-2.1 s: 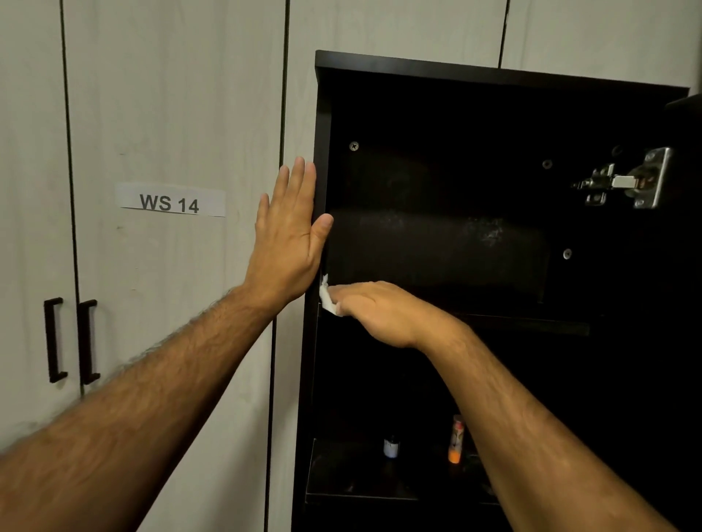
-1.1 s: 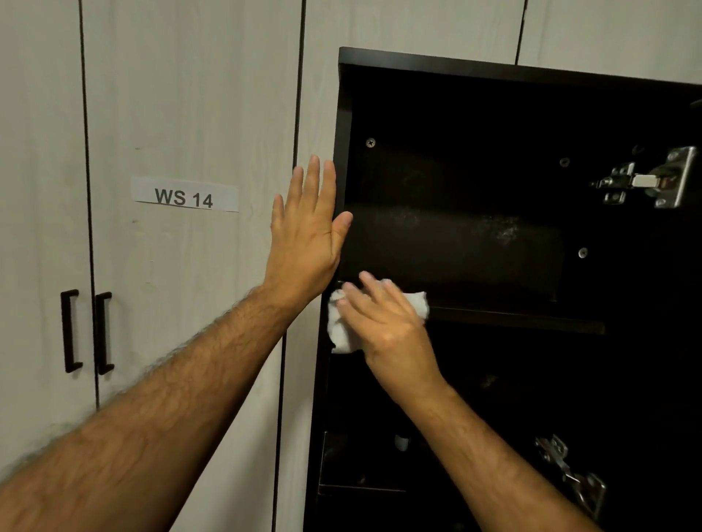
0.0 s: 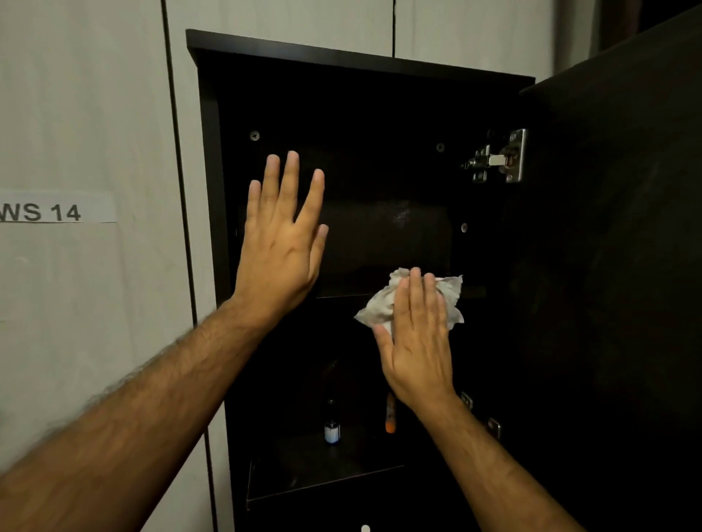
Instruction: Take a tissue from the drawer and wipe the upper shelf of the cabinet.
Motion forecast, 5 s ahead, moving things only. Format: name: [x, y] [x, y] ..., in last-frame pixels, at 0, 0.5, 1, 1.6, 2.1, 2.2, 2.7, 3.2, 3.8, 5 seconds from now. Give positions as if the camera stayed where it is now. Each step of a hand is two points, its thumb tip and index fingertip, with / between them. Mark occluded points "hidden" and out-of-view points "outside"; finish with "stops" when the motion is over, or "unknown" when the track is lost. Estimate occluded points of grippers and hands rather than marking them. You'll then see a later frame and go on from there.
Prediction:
white tissue: [407, 299] [479, 285] [423, 272] [421, 141] [437, 148] [435, 169] [432, 148] [445, 164] [460, 184] [420, 156]
left hand: [321, 220]/[312, 163] [321, 215]/[309, 161] [314, 194]/[309, 144] [351, 149]/[357, 93] [354, 148]/[365, 92] [353, 152]/[364, 96] [352, 168]/[360, 112] [357, 179]/[361, 128] [370, 187]/[374, 134] [317, 91]/outside
right hand: [380, 322]/[411, 276] [425, 264]/[421, 292] [430, 273]/[438, 273] [412, 169]/[416, 158] [399, 157]/[446, 133] [397, 174]/[444, 157] [426, 175]/[419, 156] [460, 183]/[471, 157] [449, 228]/[448, 207] [439, 162]/[430, 157]

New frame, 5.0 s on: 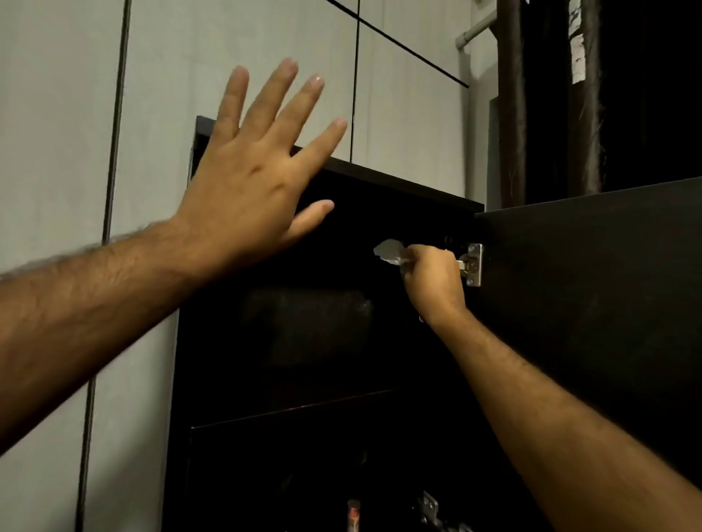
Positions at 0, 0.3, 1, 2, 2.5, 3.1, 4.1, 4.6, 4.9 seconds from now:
white tissue: [391, 252] [364, 272] [396, 273] [367, 307] [350, 363] [332, 262] [327, 322] [295, 338] [341, 251]
left hand: [327, 196]/[327, 113] [306, 230]/[307, 143] [311, 216]/[301, 150] [316, 215]/[303, 144] [322, 211]/[304, 146] [321, 214]/[304, 146] [265, 278]/[238, 189] [207, 326]/[194, 243] [206, 329]/[193, 250]
right hand: [409, 261]/[399, 255] [361, 283]/[365, 287] [357, 281]/[388, 270] [385, 302]/[380, 293] [360, 357]/[361, 358] [347, 272]/[338, 262] [340, 324]/[338, 320] [314, 342]/[311, 343] [352, 240]/[350, 233]

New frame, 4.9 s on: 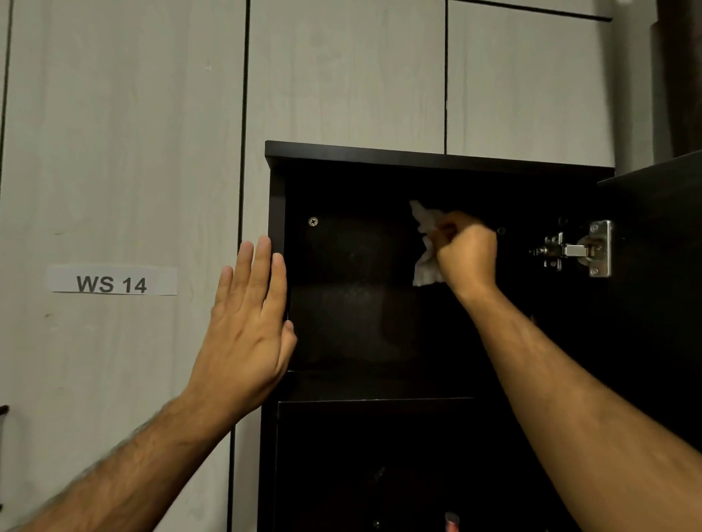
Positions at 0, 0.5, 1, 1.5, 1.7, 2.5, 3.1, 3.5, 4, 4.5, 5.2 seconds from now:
white tissue: [428, 245] [373, 349] [353, 342] [481, 321] [481, 303] [335, 288] [389, 224] [321, 225] [313, 286] [304, 300] [338, 239]
right hand: [438, 232]/[437, 225] [392, 351]/[385, 349] [378, 350]/[376, 345] [497, 320]/[502, 318] [512, 307]/[504, 301] [348, 296]/[344, 300] [404, 211]/[401, 209] [341, 219]/[329, 207] [312, 264]/[298, 250] [316, 303]/[312, 296] [350, 252]/[334, 250]

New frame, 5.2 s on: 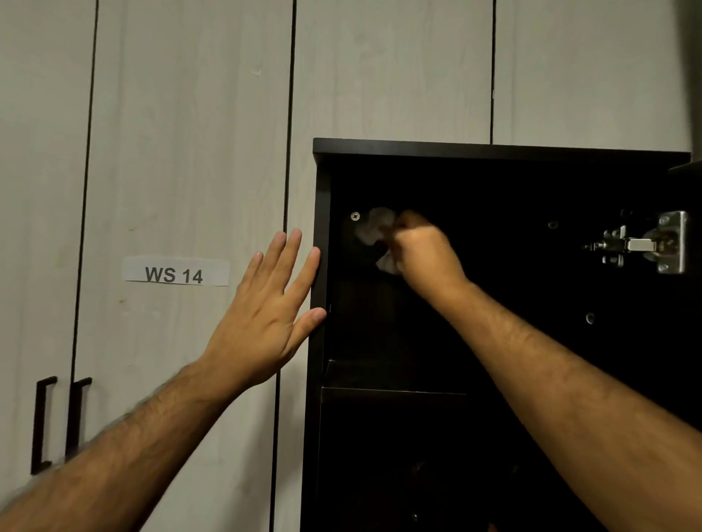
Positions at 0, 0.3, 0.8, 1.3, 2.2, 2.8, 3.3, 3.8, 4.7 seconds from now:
white tissue: [380, 234] [364, 226] [335, 338] [343, 226] [345, 198] [356, 289] [349, 322] [339, 349] [324, 313]
left hand: [324, 304]/[310, 245] [323, 306]/[312, 248] [319, 306]/[309, 240] [307, 257]/[322, 135] [255, 204]/[324, 129] [274, 232]/[328, 132] [284, 238]/[329, 133] [288, 238]/[327, 132] [277, 232]/[320, 133]
right hand: [391, 247]/[375, 244] [375, 230]/[358, 218] [345, 341]/[338, 343] [335, 246]/[326, 218] [333, 218]/[331, 180] [350, 296]/[338, 265] [335, 280]/[313, 308] [323, 322]/[333, 366] [318, 303]/[329, 308]

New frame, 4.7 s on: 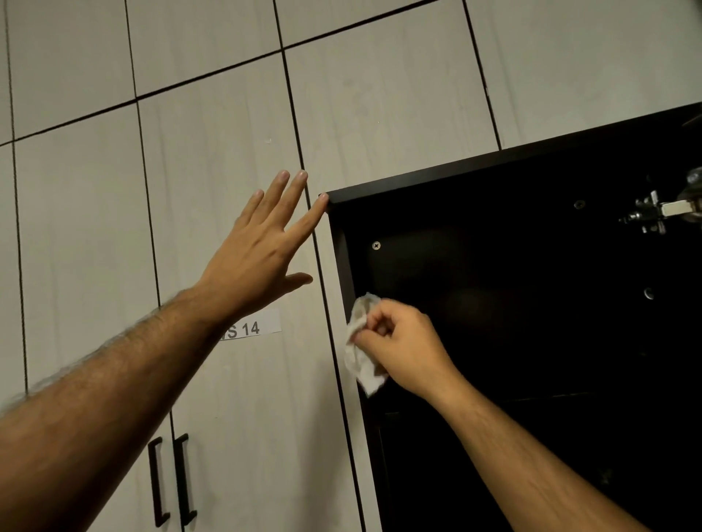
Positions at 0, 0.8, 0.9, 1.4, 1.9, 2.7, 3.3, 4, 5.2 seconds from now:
white tissue: [363, 344] [382, 381] [390, 389] [474, 398] [580, 383] [602, 350] [469, 348] [613, 488] outside
left hand: [307, 280]/[322, 190] [309, 266]/[307, 200] [318, 266]/[313, 198] [358, 280]/[358, 213] [420, 318]/[423, 257] [455, 373]/[453, 314] [428, 373]/[423, 319] [418, 391]/[416, 341] outside
right hand: [355, 336]/[366, 339] [380, 392]/[379, 374] [396, 405]/[393, 396] [484, 421]/[490, 419] [611, 415]/[602, 410] [629, 366]/[615, 356] [491, 349]/[488, 362] [628, 475]/[621, 496] outside

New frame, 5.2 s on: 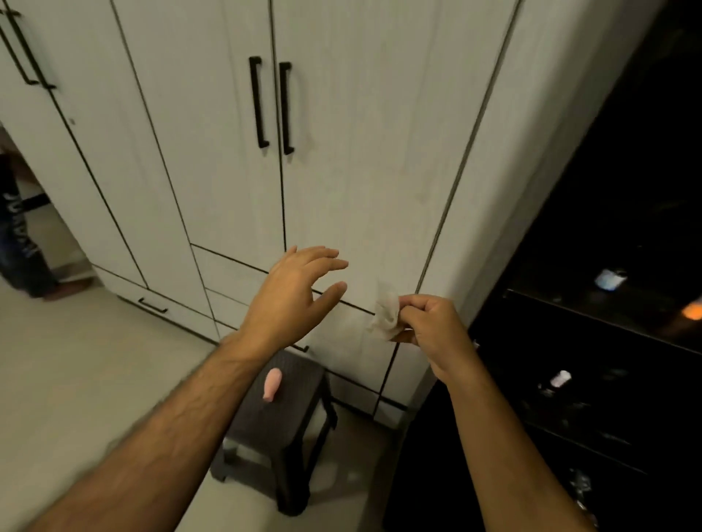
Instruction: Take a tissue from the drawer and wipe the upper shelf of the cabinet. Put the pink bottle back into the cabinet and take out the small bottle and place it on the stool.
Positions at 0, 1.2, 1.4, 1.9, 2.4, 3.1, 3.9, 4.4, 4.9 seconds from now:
white tissue: [385, 316] [270, 378] [258, 383] [242, 385] [243, 390] [236, 386] hidden hidden hidden
pink bottle: [272, 384] [272, 384] [272, 384] [272, 384] [272, 384] [274, 382] [281, 307] [301, 235] [415, 270]
left hand: [343, 282]/[344, 261] [259, 379]/[262, 377] [253, 387]/[253, 383] [238, 385]/[240, 385] [236, 389]/[240, 387] [265, 375]/[265, 378] [275, 313]/[274, 305] [292, 240]/[296, 227] [401, 270]/[410, 245]
right hand: [398, 313]/[380, 311] [279, 383]/[280, 372] [265, 386]/[267, 378] [247, 386]/[248, 385] [247, 386]/[245, 387] [281, 380]/[284, 379] [286, 315]/[290, 306] [309, 245]/[313, 230] [422, 288]/[437, 269]

